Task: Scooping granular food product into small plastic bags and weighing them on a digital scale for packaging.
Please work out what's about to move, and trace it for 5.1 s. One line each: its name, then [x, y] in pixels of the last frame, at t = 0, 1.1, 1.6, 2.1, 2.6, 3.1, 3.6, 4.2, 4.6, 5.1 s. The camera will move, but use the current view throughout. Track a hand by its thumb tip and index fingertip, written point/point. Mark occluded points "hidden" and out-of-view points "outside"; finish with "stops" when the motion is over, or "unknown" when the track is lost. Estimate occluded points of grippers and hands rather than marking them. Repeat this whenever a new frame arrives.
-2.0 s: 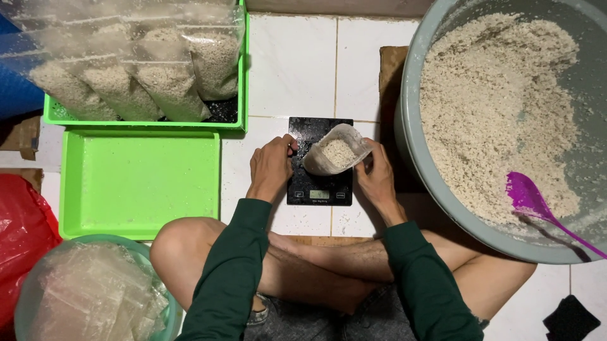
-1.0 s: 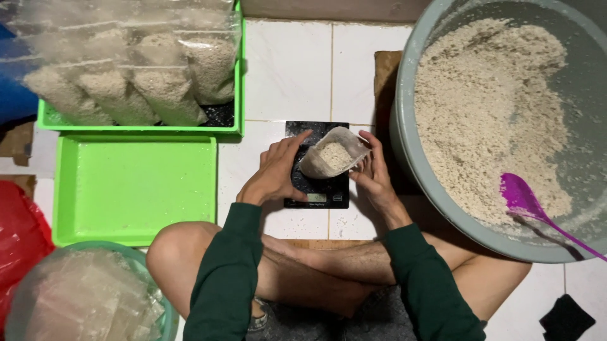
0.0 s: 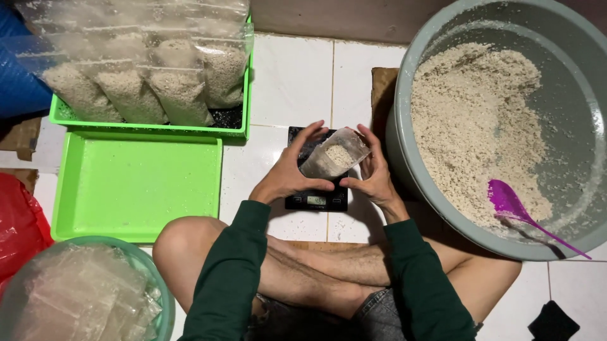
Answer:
clear zip bag filled with grains: [335, 156] [327, 165] stops
left hand: [336, 195]/[324, 122] [326, 162]/[322, 149] [322, 157]/[320, 151] [314, 157]/[309, 152] [313, 153]/[314, 151] [321, 159]/[317, 154] stops
right hand: [336, 188]/[359, 127] [330, 158]/[344, 143] [334, 158]/[351, 134] [335, 158]/[355, 130] [343, 158]/[366, 134] [331, 162]/[355, 133] [325, 162]/[351, 134] [338, 162]/[364, 140] [339, 160]/[369, 141] [343, 160]/[372, 143]

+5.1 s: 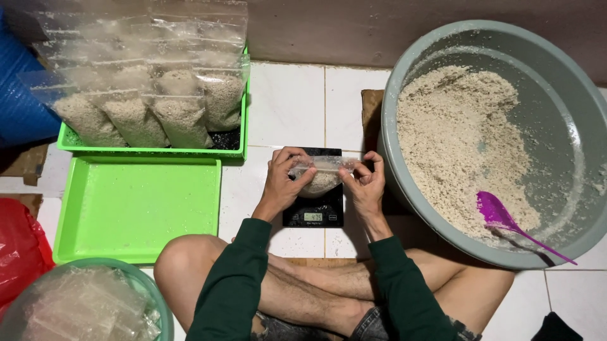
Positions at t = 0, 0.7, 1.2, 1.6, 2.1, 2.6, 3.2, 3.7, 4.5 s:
clear zip bag filled with grains: [322, 177] [320, 177] [319, 175] [317, 174] [314, 176] [298, 181] [200, 116] [210, 113] [214, 114]
left hand: [316, 171]/[313, 168] [315, 170]/[310, 168] [319, 173]/[314, 167] [312, 171]/[305, 162] [304, 171]/[294, 164] [308, 205]/[266, 168] [219, 139]/[162, 116] [227, 134]/[181, 115] [221, 138]/[186, 128]
right hand: [340, 172]/[366, 156] [338, 172]/[366, 158] [333, 171]/[359, 153] [326, 171]/[354, 153] [329, 174]/[360, 153] [296, 188]/[322, 169] [301, 240]/[305, 223] [311, 244]/[316, 227] [304, 244]/[307, 226]

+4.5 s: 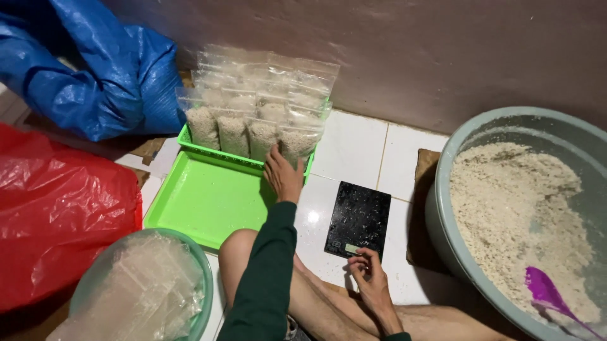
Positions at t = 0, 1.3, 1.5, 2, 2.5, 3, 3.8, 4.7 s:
empty clear zip bag: hidden [149, 291] [161, 262] [333, 208] [382, 226] [384, 224] [388, 224] [392, 222]
left hand: [300, 159]/[276, 146] [156, 316]/[101, 280] [177, 286]/[119, 246] [352, 238]/[326, 172] [393, 268]/[381, 190] [395, 253]/[388, 200] [394, 241]/[392, 198] [365, 208]/[372, 214]
right hand: [351, 268]/[356, 252] [353, 284]/[354, 276] [346, 288]/[344, 284] [361, 283]/[359, 272] [374, 268]/[384, 243] [369, 266]/[390, 244] [379, 239]/[411, 208] [369, 241]/[412, 196]

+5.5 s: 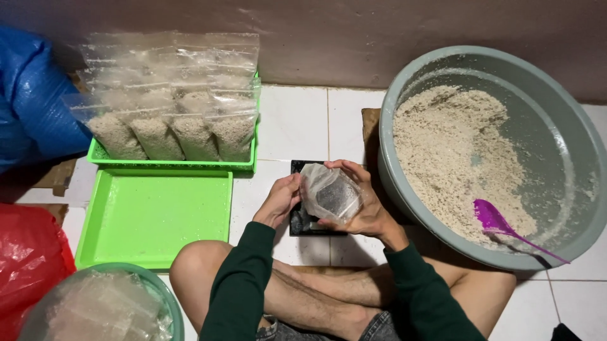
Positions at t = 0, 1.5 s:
empty clear zip bag: [331, 194] [343, 180]
right hand: [320, 223]/[344, 161] [329, 204]/[362, 142]

